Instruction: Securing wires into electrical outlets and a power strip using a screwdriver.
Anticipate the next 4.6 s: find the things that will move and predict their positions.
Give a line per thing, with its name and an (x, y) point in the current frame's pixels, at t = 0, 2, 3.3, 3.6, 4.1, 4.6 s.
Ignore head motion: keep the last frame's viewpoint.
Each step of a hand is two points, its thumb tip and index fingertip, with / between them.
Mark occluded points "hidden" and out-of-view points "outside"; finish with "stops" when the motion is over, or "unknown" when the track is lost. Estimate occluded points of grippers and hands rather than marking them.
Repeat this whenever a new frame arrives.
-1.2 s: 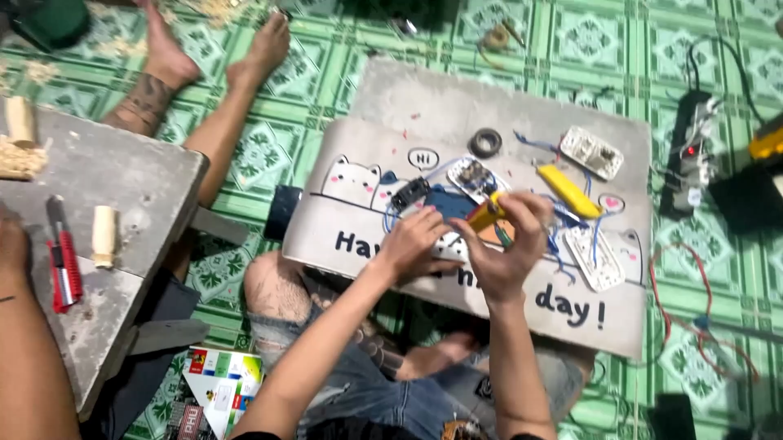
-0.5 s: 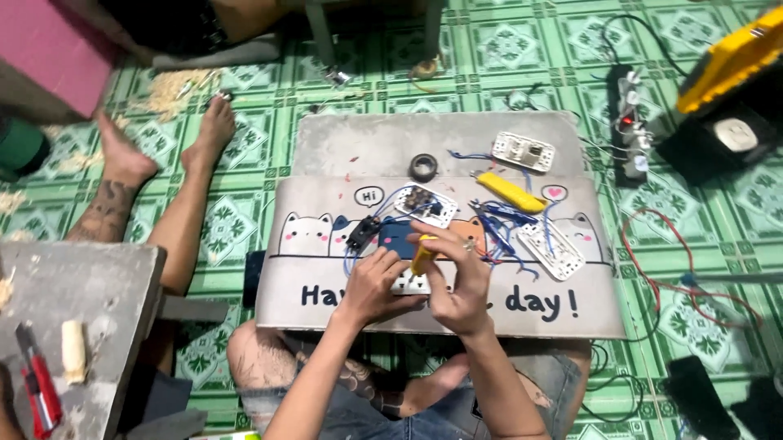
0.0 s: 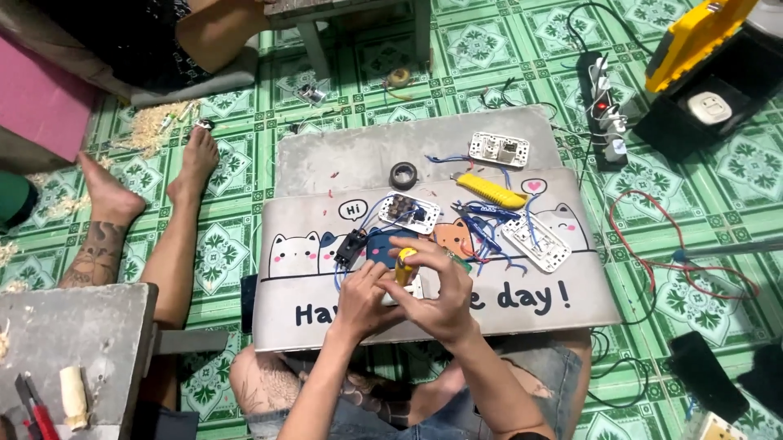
yellow and red screwdriver: (404, 266) hidden (476, 289) (527, 283) (533, 286) (515, 280)
white power strip cover with socket holes: (404, 286) (422, 290) (404, 292) (394, 285) (406, 260) (404, 259)
left hand: (417, 300)/(394, 288) (429, 306)/(410, 273) (426, 305)/(405, 280) (420, 298)/(394, 267) (425, 274)/(407, 245) (414, 299)/(395, 263)

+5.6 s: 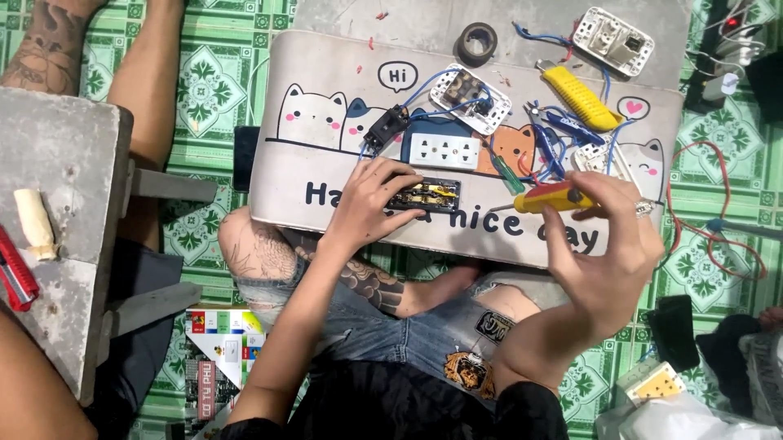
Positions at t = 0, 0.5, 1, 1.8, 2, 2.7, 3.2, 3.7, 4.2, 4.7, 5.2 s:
yellow and red screwdriver: (547, 199) (552, 244) (715, 266) (640, 346) (619, 341) (605, 199) (547, 133) (594, 153) outside outside outside
right hand: (549, 201)/(575, 176) (577, 274)/(576, 235) (697, 303)/(691, 288) (592, 357)/(597, 356) (585, 346)/(589, 339) (605, 240)/(601, 185) (541, 167)/(540, 127) (578, 167)/(585, 142) (563, 2)/outside outside outside

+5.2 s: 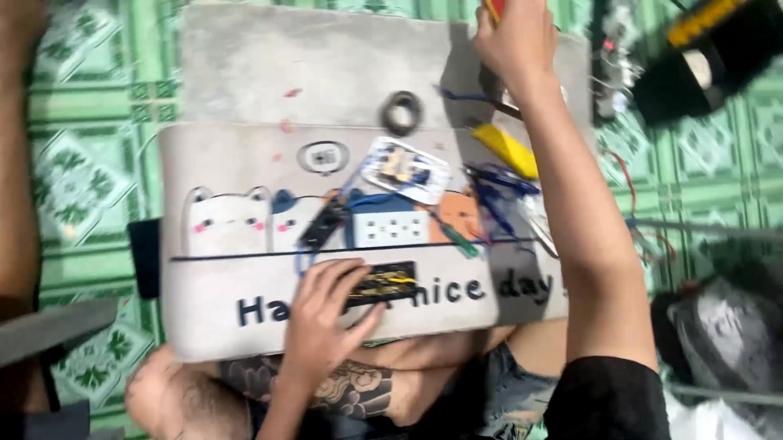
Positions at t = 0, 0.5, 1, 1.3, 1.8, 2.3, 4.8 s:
yellow and red screwdriver: (493, 9) (661, 198) (550, 186) (614, 211) (650, 322) (688, 308) (563, 368)
black power strip base with brass contacts: (380, 282) (320, 282) (311, 283) (331, 266) (352, 248) (359, 250) (366, 259)
left hand: (384, 304)/(368, 267) (403, 300)/(392, 271) (404, 302)/(393, 277) (412, 313)/(402, 286) (402, 318)/(391, 297) (409, 330)/(391, 293) unknown
right hand: (486, 10)/outside (644, 201)/(647, 196) (539, 197)/(551, 197) (604, 216)/(613, 207) (625, 296)/(620, 297) (664, 314)/(672, 300) (538, 350)/(536, 349)

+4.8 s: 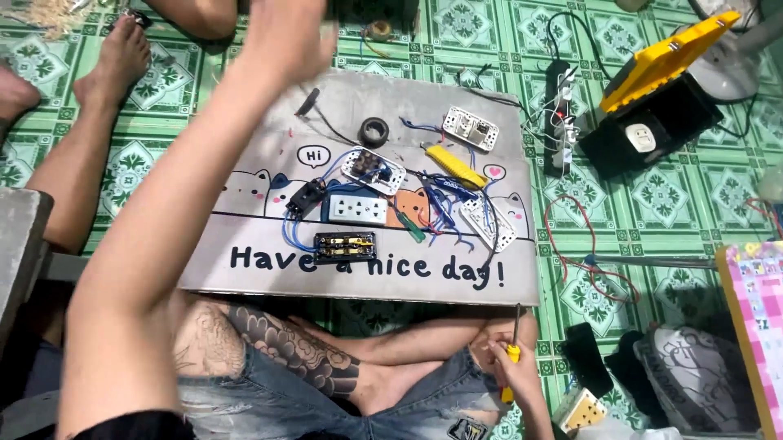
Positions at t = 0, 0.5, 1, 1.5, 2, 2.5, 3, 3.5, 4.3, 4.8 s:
yellow and red screwdriver: (511, 361) (472, 359) (505, 375) (519, 396) (543, 370) (516, 356) (531, 312) (463, 283) (462, 271) (454, 278)
black power strip base with brass contacts: (345, 247) (352, 239) (340, 245) (340, 245) (340, 245) (340, 245) (339, 242) (324, 237) (323, 239) (347, 241)
right hand: (490, 343)/(488, 343) (445, 351)/(459, 365) (474, 354)/(476, 368) (491, 370)/(493, 391) (513, 355)/(513, 368) (503, 368)/(506, 333) (524, 324)/(544, 299) (454, 294)/(471, 280) (459, 278)/(473, 268) (452, 285)/(481, 271)

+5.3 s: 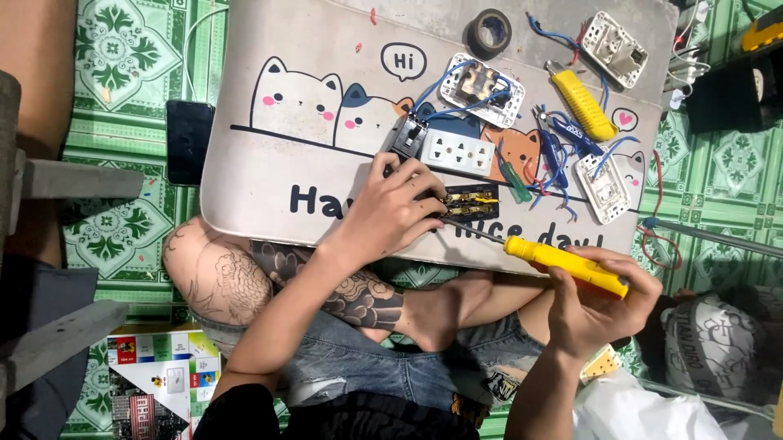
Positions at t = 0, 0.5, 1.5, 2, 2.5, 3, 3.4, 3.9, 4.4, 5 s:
yellow and red screwdriver: (551, 260) (547, 268) (513, 233) (531, 236) (538, 218) (540, 224) (552, 230) (643, 243) (599, 240) (597, 237)
black power strip base with brass contacts: (462, 203) (461, 202) (467, 201) (471, 202) (459, 214) (469, 219) (462, 222) (498, 223) (501, 215) (491, 213)
left hand: (445, 224)/(444, 208) (447, 221)/(442, 208) (447, 218)/(447, 210) (449, 211)/(442, 213) (450, 221)/(441, 219) (456, 224)/(447, 222) (455, 226)/(451, 224) (458, 225)/(457, 219) (462, 222)/(455, 213) (439, 218)/(450, 210)
right hand: (560, 265)/(610, 268) (549, 279)/(609, 281) (528, 247)/(505, 245) (586, 273)/(562, 233) (579, 234)/(537, 197) (507, 250)/(529, 205) (585, 260)/(515, 210) (688, 254)/(666, 237) (645, 249)/(634, 233) (651, 244)/(632, 230)

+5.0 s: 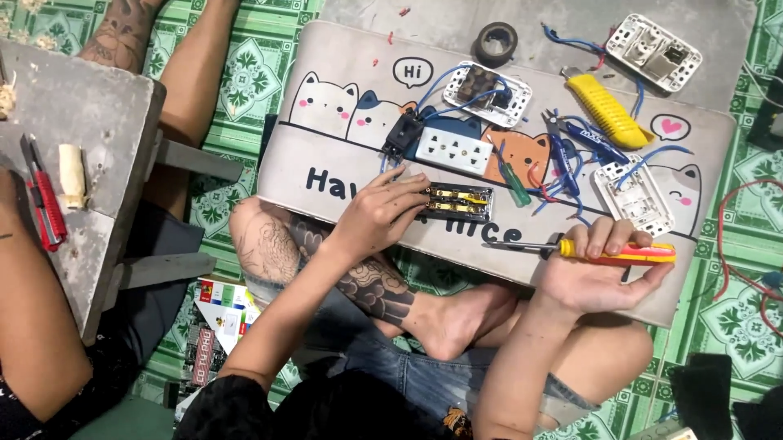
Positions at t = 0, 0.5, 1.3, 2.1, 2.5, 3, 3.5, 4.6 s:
yellow and red screwdriver: (599, 251) (597, 251) (511, 199) (452, 197) (444, 205) (424, 188) (438, 170) (446, 176)
black power strip base with brass contacts: (456, 200) (457, 201) (447, 192) (434, 193) (426, 192) hidden hidden hidden
right hand: (669, 266)/(639, 245) (666, 265)/(637, 244) (552, 209)/(541, 176) (467, 213)/(466, 177) (413, 218)/(429, 199) (434, 199)/(438, 161) (430, 190)/(450, 162) (410, 209)/(434, 162)

